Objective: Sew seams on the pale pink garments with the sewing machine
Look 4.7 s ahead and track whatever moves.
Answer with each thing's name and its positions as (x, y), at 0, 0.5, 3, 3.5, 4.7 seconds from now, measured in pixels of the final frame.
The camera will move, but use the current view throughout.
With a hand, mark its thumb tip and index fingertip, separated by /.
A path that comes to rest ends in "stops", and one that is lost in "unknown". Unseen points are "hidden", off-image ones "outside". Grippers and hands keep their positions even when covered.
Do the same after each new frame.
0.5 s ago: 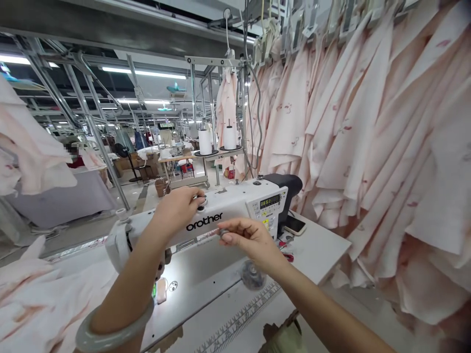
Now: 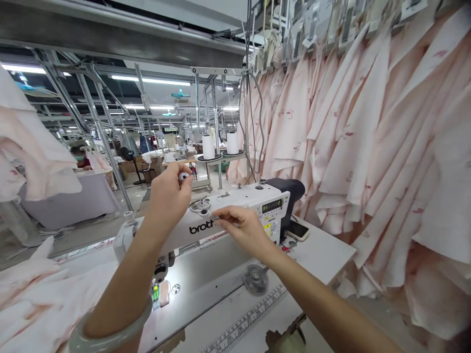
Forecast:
empty metal bobbin: (216, 219) (215, 226) (192, 204) stops
left hand: (191, 177)/(191, 177) (208, 200)/(205, 203) unknown
right hand: (217, 220)/(211, 216) (220, 228)/(213, 224) (195, 199)/(198, 201) (201, 195)/(204, 199) (227, 188)/(232, 187)

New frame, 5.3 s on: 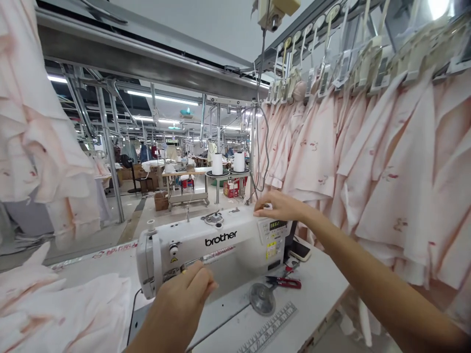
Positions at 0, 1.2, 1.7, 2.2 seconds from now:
left hand: (209, 282)/(207, 295) (199, 271)/(195, 287) (205, 255)/(199, 277) (203, 232)/(205, 249)
right hand: (254, 213)/(256, 215) (225, 213)/(227, 219) (224, 214)/(225, 220) (221, 215)/(221, 221)

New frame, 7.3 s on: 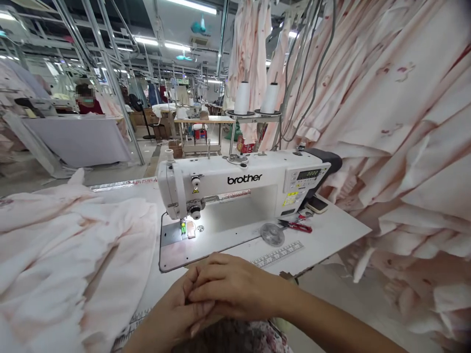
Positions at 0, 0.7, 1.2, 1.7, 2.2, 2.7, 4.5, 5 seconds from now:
bobbin wound with white thread: hidden (249, 229) (319, 232) (284, 246) (252, 262) (223, 276) hidden hidden
metal bobbin case: hidden hidden hidden (237, 296) (232, 281) (222, 277) hidden (242, 279)
left hand: (222, 300)/(224, 270) (208, 288)/(202, 299) (297, 347)/outside (246, 265)/(247, 288) (240, 285)/(242, 254) (226, 276)/(225, 261) unknown
right hand: (199, 316)/(189, 306) (252, 226)/(245, 225) (324, 231)/(316, 223) (283, 249)/(282, 242) (248, 288)/(234, 280) (244, 280)/(236, 276) (346, 247)/(348, 256) (290, 226)/(287, 225)

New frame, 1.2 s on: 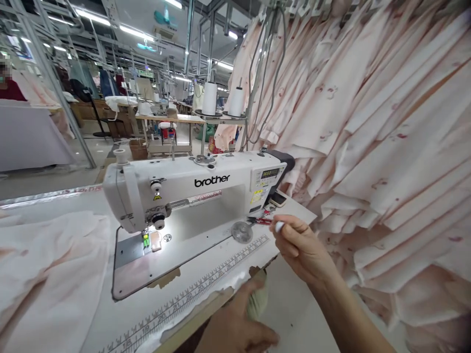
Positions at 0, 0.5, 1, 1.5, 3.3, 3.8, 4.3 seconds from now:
bobbin wound with white thread: (279, 227) (250, 245) (221, 266) (192, 288) hidden hidden hidden
metal bobbin case: hidden (207, 305) (201, 291) (190, 289) hidden (212, 285) (215, 281)
red thread snips: (261, 221) (261, 221) (261, 221) (261, 221) (261, 221) (258, 219) (256, 269)
left hand: (265, 337)/(275, 344) (216, 270)/(217, 293) (209, 294)/(211, 259) (194, 288)/(194, 270) unknown
right hand: (282, 225)/(276, 218) (249, 248)/(248, 241) (217, 294)/(202, 290) (214, 287)/(205, 285) (300, 235)/(302, 242) (257, 221)/(255, 221) (257, 262)/(246, 254)

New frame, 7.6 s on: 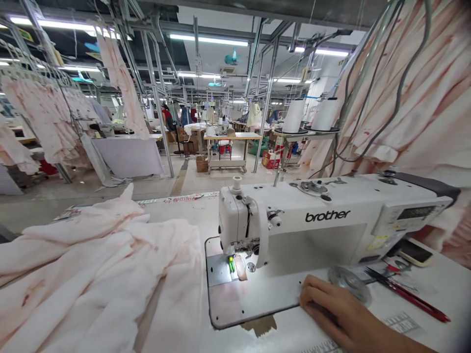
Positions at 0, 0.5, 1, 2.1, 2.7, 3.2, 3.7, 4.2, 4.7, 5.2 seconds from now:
pale pink garment: (110, 289) (110, 289) (110, 289) outside outside outside outside outside (165, 330) (163, 325)
right hand: (308, 301)/(308, 312) (311, 309)/(305, 311) outside/(177, 294) outside (216, 335)/(228, 300) (224, 317)/(226, 328) (217, 341)/(228, 341) (248, 304)/(247, 303) (246, 299)/(238, 298) (244, 296)/(241, 290)

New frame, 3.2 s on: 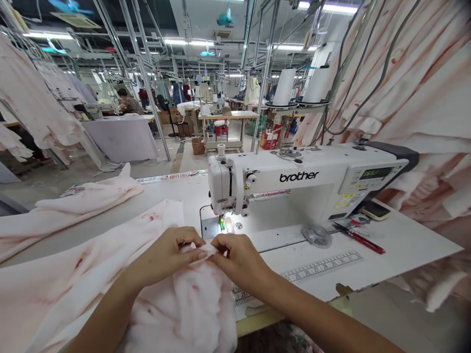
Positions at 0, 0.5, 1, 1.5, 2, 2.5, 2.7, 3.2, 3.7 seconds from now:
pale pink garment: (144, 292) (148, 291) (154, 283) (164, 268) (162, 266) (166, 263) (169, 259) stops
left hand: (208, 249)/(205, 256) (204, 236)/(203, 246) (222, 234)/(223, 243) (215, 230)/(220, 235) (208, 241)/(225, 234) (211, 238)/(220, 239) (208, 239)/(218, 240) (215, 249)/(224, 233) (210, 248)/(219, 240)
right hand: (214, 256)/(215, 260) (208, 268)/(217, 268) (234, 249)/(233, 248) (233, 246)/(227, 246) (231, 244)/(230, 241) (231, 245)/(229, 237) (231, 246)/(231, 236) (239, 264)/(243, 256) (236, 275)/(241, 281)

